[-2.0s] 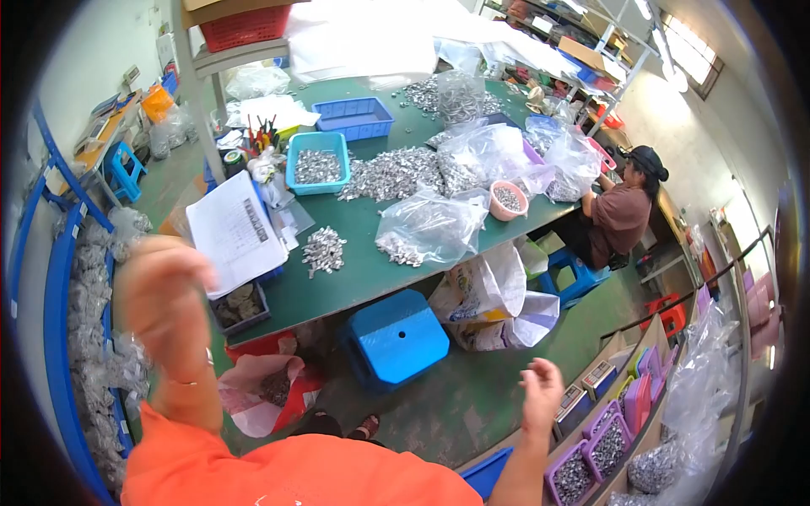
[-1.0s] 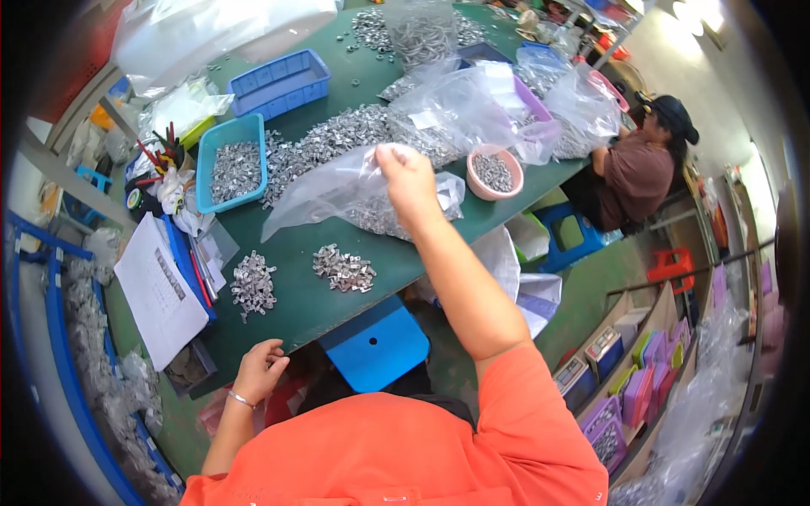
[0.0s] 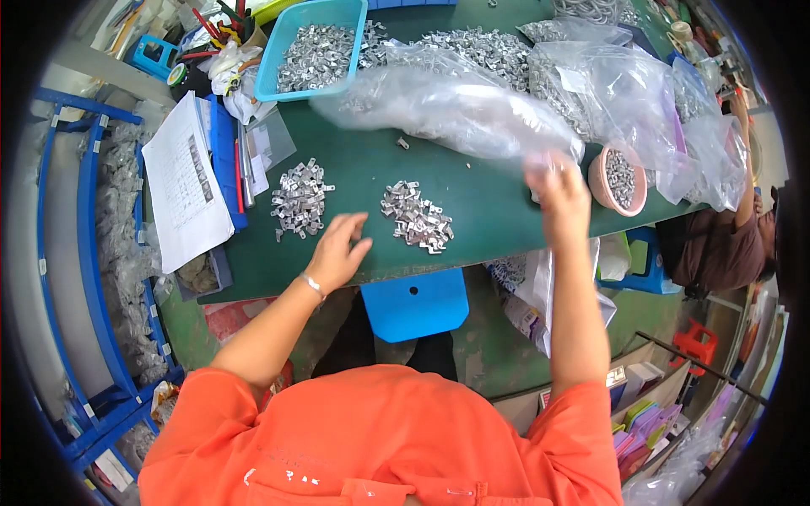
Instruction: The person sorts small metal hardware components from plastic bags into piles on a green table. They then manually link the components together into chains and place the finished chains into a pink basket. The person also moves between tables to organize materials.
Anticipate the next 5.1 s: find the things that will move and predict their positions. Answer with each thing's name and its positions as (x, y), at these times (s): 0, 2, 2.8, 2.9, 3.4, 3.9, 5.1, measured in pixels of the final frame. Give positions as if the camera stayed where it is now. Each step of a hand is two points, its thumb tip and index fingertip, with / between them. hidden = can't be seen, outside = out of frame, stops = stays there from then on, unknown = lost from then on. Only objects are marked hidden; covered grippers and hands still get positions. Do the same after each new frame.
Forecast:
large clear bag of metal parts: (443, 108) (428, 146) (436, 97) (440, 97) (433, 109) stops
small pile of metal clips: (416, 216) hidden (428, 209) (424, 211) (431, 215) (454, 220) (454, 220)
left hand: (367, 244)/(365, 219) (440, 210)/(424, 179) (478, 89)/(475, 57) (483, 90)/(480, 61) (420, 234)/(409, 197) (430, 250)/(410, 197) (416, 364)/(446, 357)
right hand: (535, 176)/(539, 158) (423, 224)/(429, 214) (421, 225)/(426, 212) (425, 221)/(432, 211) (443, 209)/(452, 193) (528, 266)/(532, 258) outside

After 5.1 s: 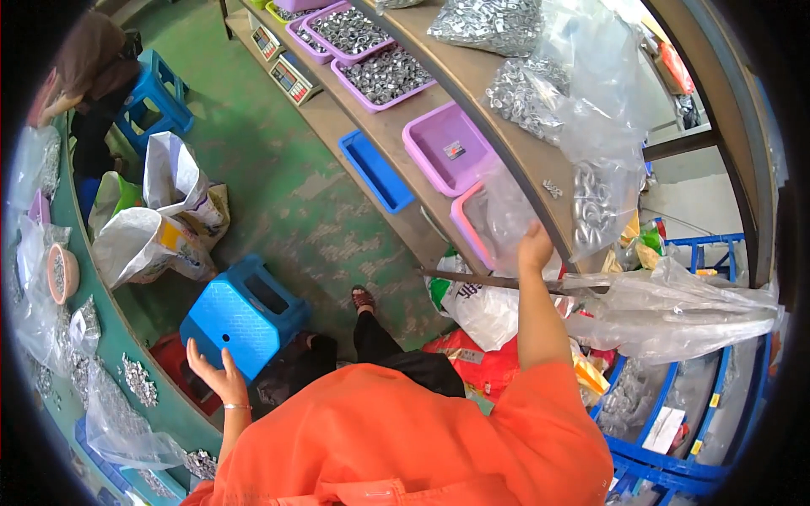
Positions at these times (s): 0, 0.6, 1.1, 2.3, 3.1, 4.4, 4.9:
translucent plastic bag: (509, 215) (393, 227) (338, 255) (337, 193) (297, 222) (229, 252) (205, 273)
empty translucent plastic bag: hidden hidden hidden (368, 275) (425, 227) (503, 211) (474, 220)
left hand: (221, 351)/(192, 339) (358, 247)/(357, 235) (273, 252)/(290, 243) (338, 250)/(341, 244) (313, 229)/(315, 223) (223, 265)/(225, 252) (194, 299)/(172, 299)
right hand: (529, 231)/(533, 232) (398, 318)/(397, 306) (391, 273)/(388, 259) (360, 274)/(370, 256) (451, 269)/(450, 247) (474, 230)/(490, 218) (217, 245)/(212, 219)

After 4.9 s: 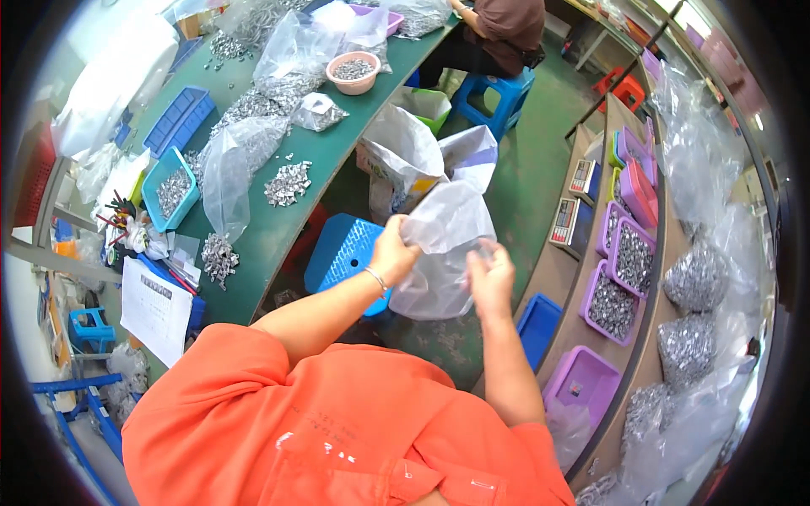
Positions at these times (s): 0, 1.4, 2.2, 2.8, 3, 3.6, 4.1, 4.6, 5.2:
pink round basket: (353, 72) (351, 87) (439, 165) (393, 153) (388, 122) (396, 68) outside outside (338, 49)
translucent plastic bag: (443, 250) (394, 193) (373, 195) (372, 181) (394, 154) (411, 109) (387, 27) (376, 65) (401, 90)
left hand: (412, 241)/(403, 218) (357, 170)/(351, 176) (393, 127)/(392, 133) (425, 118)/(425, 118) (402, 102)/(405, 102) (391, 48)/(398, 49) (351, 8)/(358, 5) (356, 35)/(340, 37) (332, 81)/(321, 78)
right hand: (476, 259)/(490, 245) (368, 97)/(361, 95) (471, 173)/(451, 176) (414, 154)/(410, 153) (413, 139)/(411, 132) (427, 89)/(417, 73) (392, 18)/outside outside (440, 93)/(441, 59)

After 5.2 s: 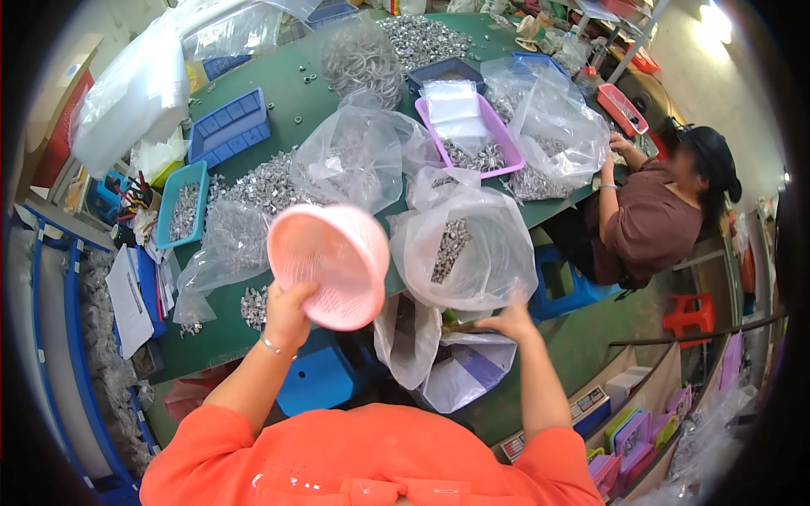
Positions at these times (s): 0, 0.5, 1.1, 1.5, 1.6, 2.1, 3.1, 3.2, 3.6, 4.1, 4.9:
pink round basket: (329, 266) (297, 325) (291, 318) (282, 318) (284, 315) (291, 306) (286, 294) stops
translucent plastic bag: (462, 247) (424, 230) (454, 267) (423, 210) (407, 228) (399, 260) (399, 260) (399, 260) (386, 231) (381, 226) (408, 237)
small clear bag of metal parts: hidden hidden hidden hidden (339, 113) (339, 113) (386, 127) (476, 203) (544, 255) (427, 159) (412, 186)
left hand: (316, 286)/(316, 261) (294, 346)/(291, 328) (291, 346)/(290, 334) (285, 345)/(282, 335) (285, 344)/(282, 335) (287, 332)/(292, 328) (434, 160)/(433, 151) (462, 214)/(464, 197) (376, 223)/(357, 217) (340, 216)/(347, 219) (399, 240)/(355, 208)
right hand: (473, 318)/(515, 265) (431, 229)/(434, 215) (462, 244)/(469, 229) (422, 204)/(428, 191) (404, 233)/(404, 216) (410, 157)/(419, 133) (413, 211)/(438, 120) (433, 238)/(441, 183) (523, 240)/(518, 238) (407, 183)/(409, 174) (405, 199)/(414, 194)

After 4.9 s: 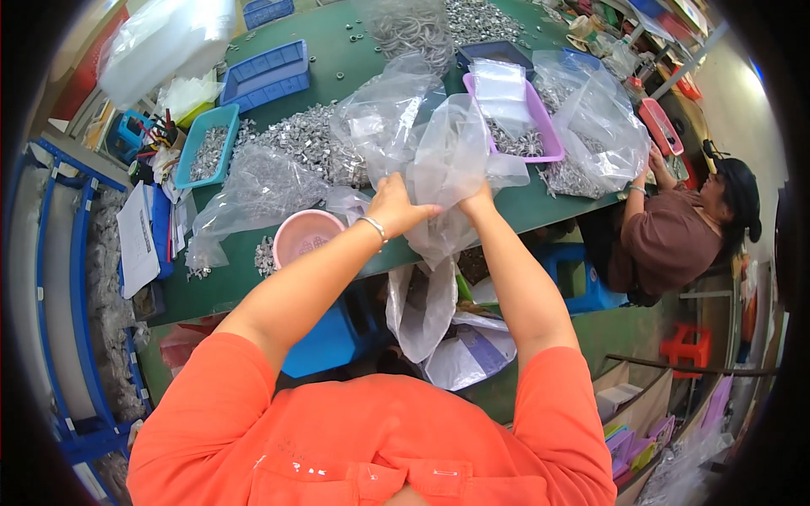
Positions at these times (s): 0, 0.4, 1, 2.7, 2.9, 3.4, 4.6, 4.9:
translucent plastic bag: (437, 209) (432, 197) (446, 199) (459, 208) (435, 192) (431, 203) (439, 182) (432, 203)
clear bag of metal parts with red markings: (506, 173) (506, 173) (506, 173) (617, 290) (518, 214) (434, 189) (436, 176) hidden
left hand: (436, 207)/(394, 168) (415, 165)/(418, 159) (419, 183)/(412, 155) (444, 161)/(446, 165) (434, 148)/(446, 153) (410, 140)/(417, 143) (412, 126)/(408, 118) (434, 182)/(432, 173)
right hand: (445, 169)/(453, 165) (430, 177)/(439, 161) (503, 203)/(504, 207) (687, 263)/(679, 243) (595, 152)/(591, 149) (451, 162)/(446, 155) (503, 205)/(494, 215) (455, 241)/(462, 251)

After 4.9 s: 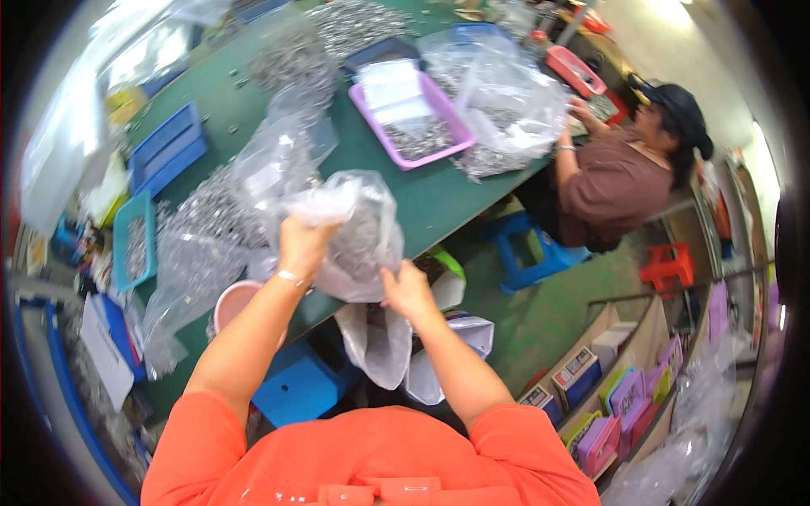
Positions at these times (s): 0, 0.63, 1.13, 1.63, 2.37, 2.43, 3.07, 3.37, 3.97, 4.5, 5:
pink round basket: (243, 312) (243, 312) (243, 312) (243, 312) (350, 372) (405, 385) (614, 488) (570, 474) hidden hidden hidden
translucent plastic bag: (352, 234) (364, 179) (358, 131) (381, 149) stops
left hand: (339, 221)/(336, 211) (314, 100)/(324, 96) (324, 57)/(325, 51) (188, 257)/(184, 244) (300, 385)/(305, 358) (297, 385)/(302, 360) (464, 448)/(480, 406) (546, 477)/(558, 440) (600, 361)/(599, 359) (599, 293)/(594, 291) (520, 282)/(517, 284)
right hand: (383, 269)/(396, 275) (386, 216)/(380, 234) (383, 163)/(374, 173) (492, 338)/(488, 339) (393, 380)/(407, 348) (442, 395)/(460, 368) (604, 484)/(617, 472) (571, 473)/(583, 455) unknown

